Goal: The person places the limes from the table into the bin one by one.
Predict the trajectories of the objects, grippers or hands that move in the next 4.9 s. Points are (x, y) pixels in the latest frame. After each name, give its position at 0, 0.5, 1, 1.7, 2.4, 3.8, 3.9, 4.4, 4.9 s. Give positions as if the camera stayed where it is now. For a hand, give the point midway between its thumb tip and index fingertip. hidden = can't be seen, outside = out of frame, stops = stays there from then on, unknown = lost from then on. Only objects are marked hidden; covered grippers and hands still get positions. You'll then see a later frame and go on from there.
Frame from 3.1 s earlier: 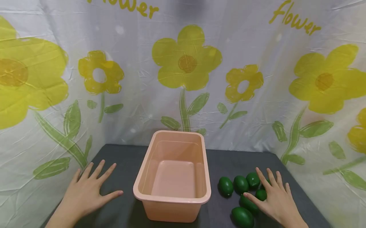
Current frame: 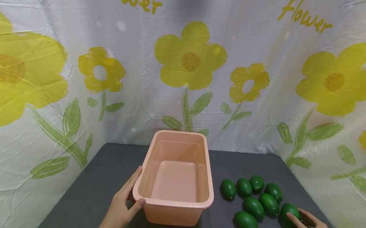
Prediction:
green lime: (289, 215) (287, 205) (275, 196) (258, 192) (249, 185) (223, 173) (221, 172) (210, 170) (195, 170)
right hand: (288, 210) (288, 203) (275, 191) (255, 183) (244, 177) (223, 166) (221, 165) (212, 164) (199, 164)

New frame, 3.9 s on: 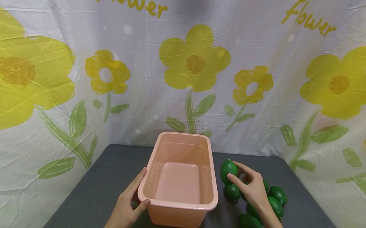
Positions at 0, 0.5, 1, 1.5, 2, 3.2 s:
green lime: (229, 172) (219, 170) (205, 170) (187, 174) (169, 177) (169, 177)
right hand: (225, 167) (216, 165) (203, 166) (203, 167) (210, 167) (238, 185)

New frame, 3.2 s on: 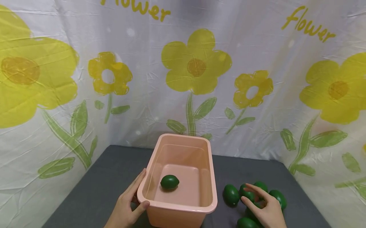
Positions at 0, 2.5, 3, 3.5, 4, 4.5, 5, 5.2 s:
green lime: (248, 224) (248, 224) (249, 220) (250, 219) (250, 209) (250, 201) (242, 192) (238, 187)

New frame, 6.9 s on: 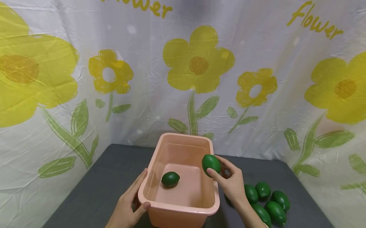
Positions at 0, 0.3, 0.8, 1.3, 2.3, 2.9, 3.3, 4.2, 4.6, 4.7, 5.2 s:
green lime: (211, 165) (208, 165) (162, 197) stops
right hand: (207, 161) (205, 160) (207, 161) (213, 163) (233, 177) (250, 191) (255, 196) (250, 209) stops

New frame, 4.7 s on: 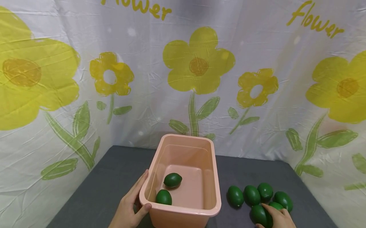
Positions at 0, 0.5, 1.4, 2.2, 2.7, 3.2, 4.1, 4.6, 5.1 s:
green lime: (261, 216) (260, 216) (259, 207) (257, 199) (255, 191) (249, 186) (229, 177) (219, 172) (210, 170)
right hand: (254, 215) (254, 212) (253, 203) (253, 194) (253, 187) (248, 181) (227, 173) (219, 169) (211, 166)

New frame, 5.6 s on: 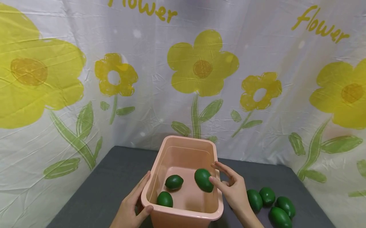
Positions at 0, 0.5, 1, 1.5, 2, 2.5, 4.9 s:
right hand: (209, 168) (210, 170) (217, 176) (225, 184) (232, 190) (241, 200) unknown

